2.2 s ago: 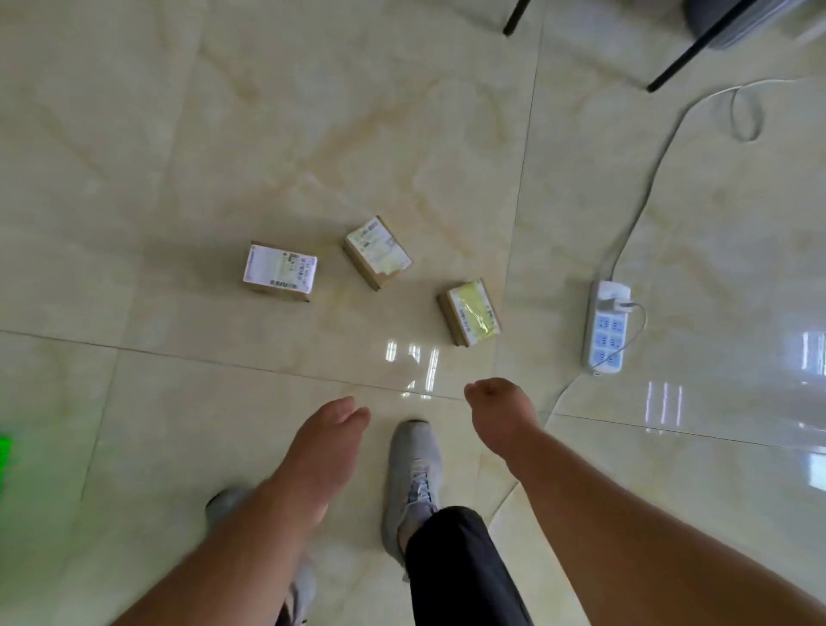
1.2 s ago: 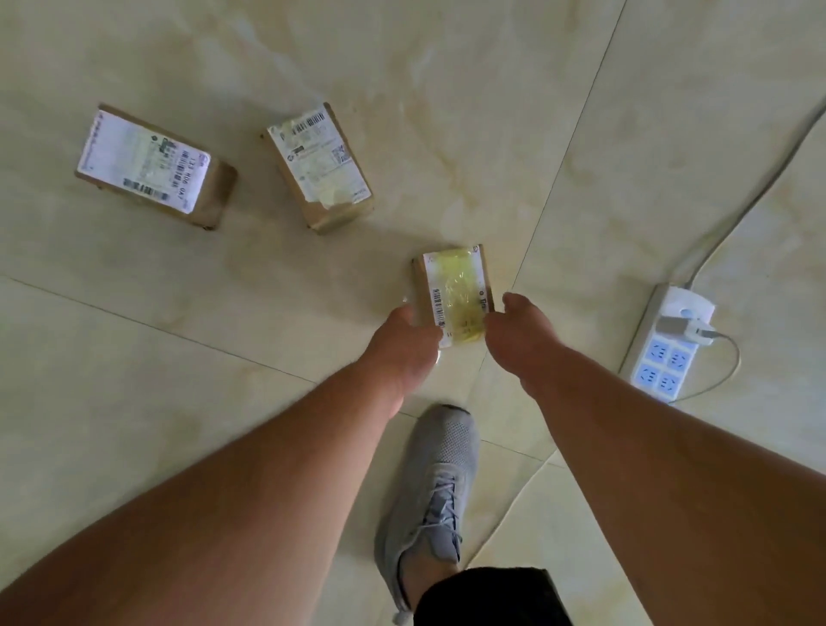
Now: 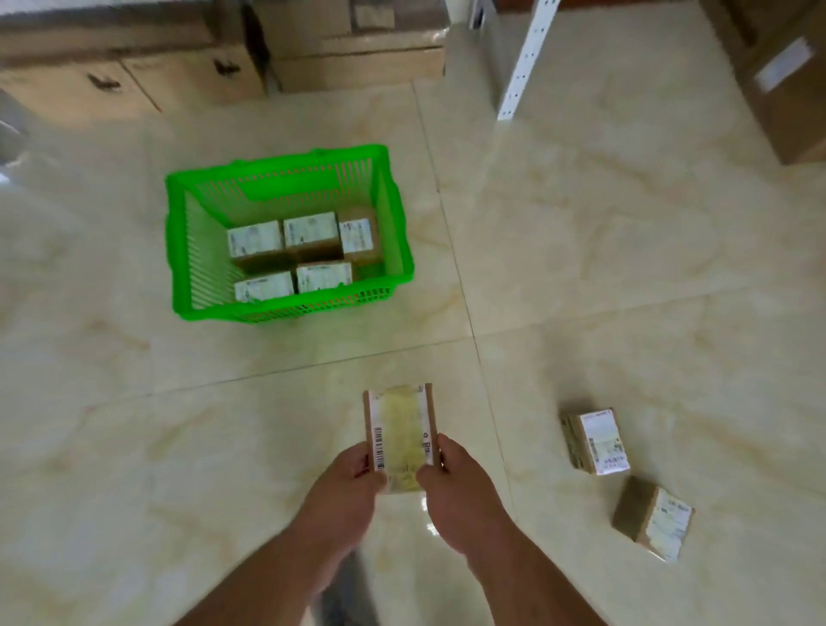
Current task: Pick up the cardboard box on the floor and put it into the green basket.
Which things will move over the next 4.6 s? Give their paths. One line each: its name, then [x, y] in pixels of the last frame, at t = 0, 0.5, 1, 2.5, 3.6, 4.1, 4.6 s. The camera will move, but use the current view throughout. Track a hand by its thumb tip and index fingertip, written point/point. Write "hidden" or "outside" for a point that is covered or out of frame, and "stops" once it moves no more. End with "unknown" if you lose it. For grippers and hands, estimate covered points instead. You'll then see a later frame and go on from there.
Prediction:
cardboard box with yellow tape: [400, 435] [277, 309] [252, 256] [239, 280] stops
left hand: [380, 485]/[402, 456] [255, 348]/[279, 310] [228, 275]/[241, 261] [249, 271]/[252, 266] [592, 442]/[584, 431] [629, 435]/[635, 426] [606, 425]/[606, 426]
right hand: [427, 469]/[412, 433] [297, 327]/[290, 323] [262, 261]/[260, 253] [288, 285]/[306, 283] [592, 500]/[590, 493] [600, 462]/[586, 459] [601, 456]/[600, 444]

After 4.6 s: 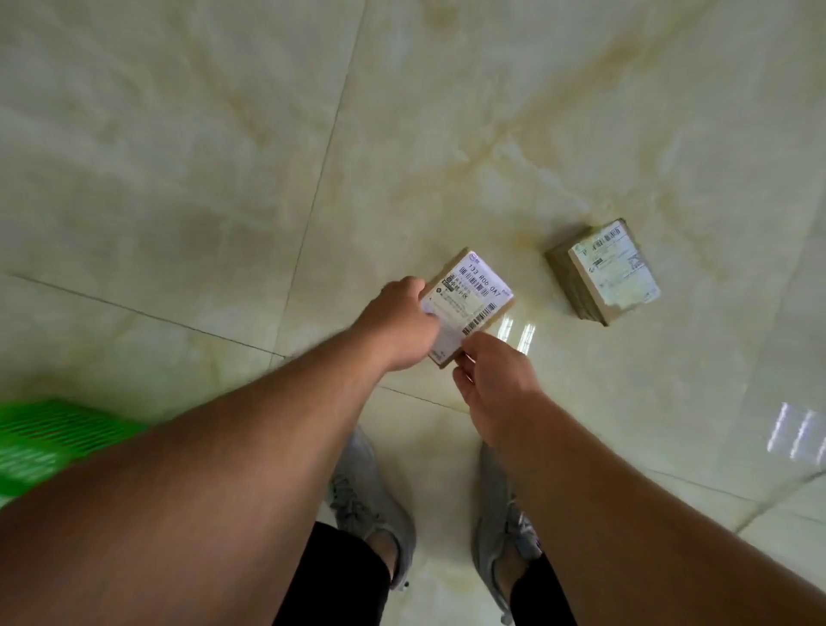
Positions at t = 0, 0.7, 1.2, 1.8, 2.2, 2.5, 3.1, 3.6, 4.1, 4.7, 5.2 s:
cardboard box with pinkish-white label: [462, 305] [234, 421] outside [38, 578] [4, 600] stops
cardboard box with off-white label: [605, 271] [605, 271] [605, 271] [605, 271] [605, 271] [605, 271] [605, 271] [605, 271] [588, 277] [432, 305] [170, 418]
left hand: [428, 318]/[433, 311] [146, 526]/[161, 467] outside outside outside outside [405, 404]/[397, 367] [603, 347]/[580, 339] [619, 314]/[600, 296] [417, 362]/[420, 318] [91, 528]/[90, 470]
right hand: [466, 349]/[450, 339] [188, 495]/[158, 480] outside outside outside outside [511, 396]/[509, 385] [685, 319]/[687, 299] [648, 291]/[620, 288] [464, 314]/[450, 322] [112, 475]/[101, 483]

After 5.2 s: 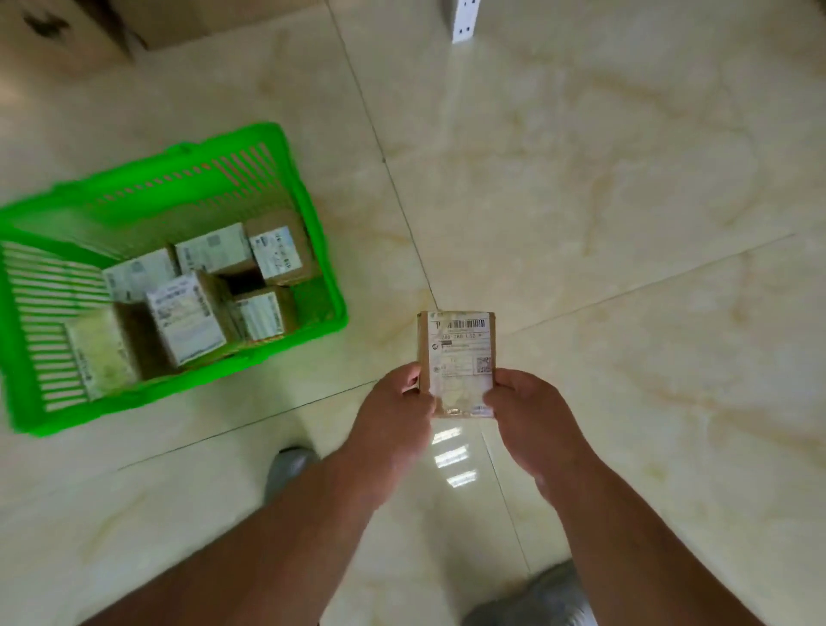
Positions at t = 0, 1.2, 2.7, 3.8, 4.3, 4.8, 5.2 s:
cardboard box with yellow tape: [111, 348] [111, 348] [111, 348] [71, 262] [92, 258] stops
cardboard box with off-white label: [458, 363] [288, 286] [276, 286] stops
left hand: [428, 398]/[445, 362] [249, 306]/[251, 293] [7, 388]/[18, 370] [19, 265]/[45, 255] [49, 252]/[84, 231] [54, 260]/[73, 233] [112, 331]/[126, 322]
right hand: [491, 396]/[462, 384] [273, 298]/[286, 297] [105, 352]/[72, 349] [33, 302]/[27, 295] [48, 296]/[46, 291] [30, 291]/[21, 286] [171, 296]/[183, 295]

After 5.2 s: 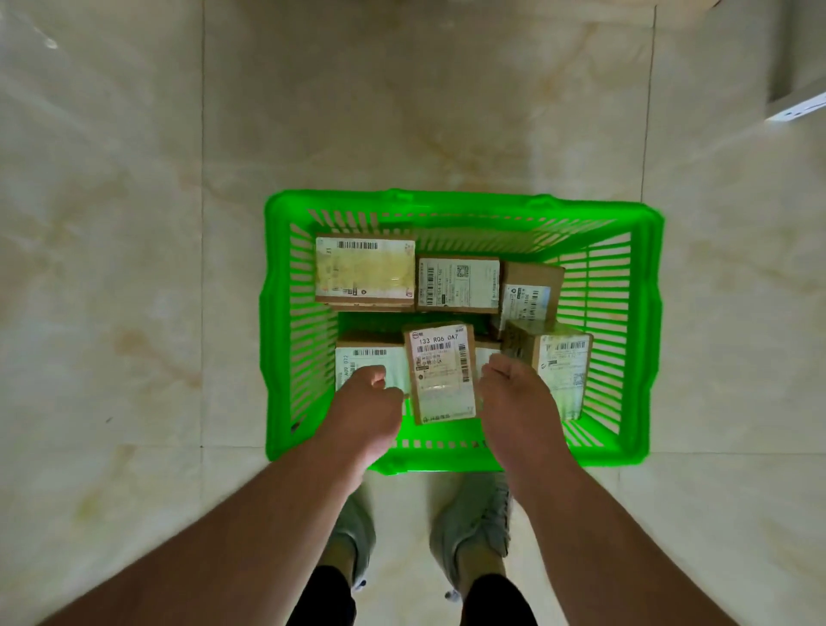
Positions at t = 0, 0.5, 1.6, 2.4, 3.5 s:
cardboard box with pinkish-white label: [441, 373] [449, 361] [458, 269] [468, 270] [468, 270]
cardboard box with off-white label: [554, 372] [554, 372] [554, 372] [558, 372] [557, 306]
left hand: [391, 384]/[380, 357] [441, 386]/[457, 359] [480, 329]/[477, 304] [533, 398]/[524, 375] [541, 345]/[534, 304]
right hand: [483, 381]/[474, 367] [471, 364]/[459, 343] [481, 266]/[471, 233] [580, 391]/[574, 386] [582, 334]/[565, 305]

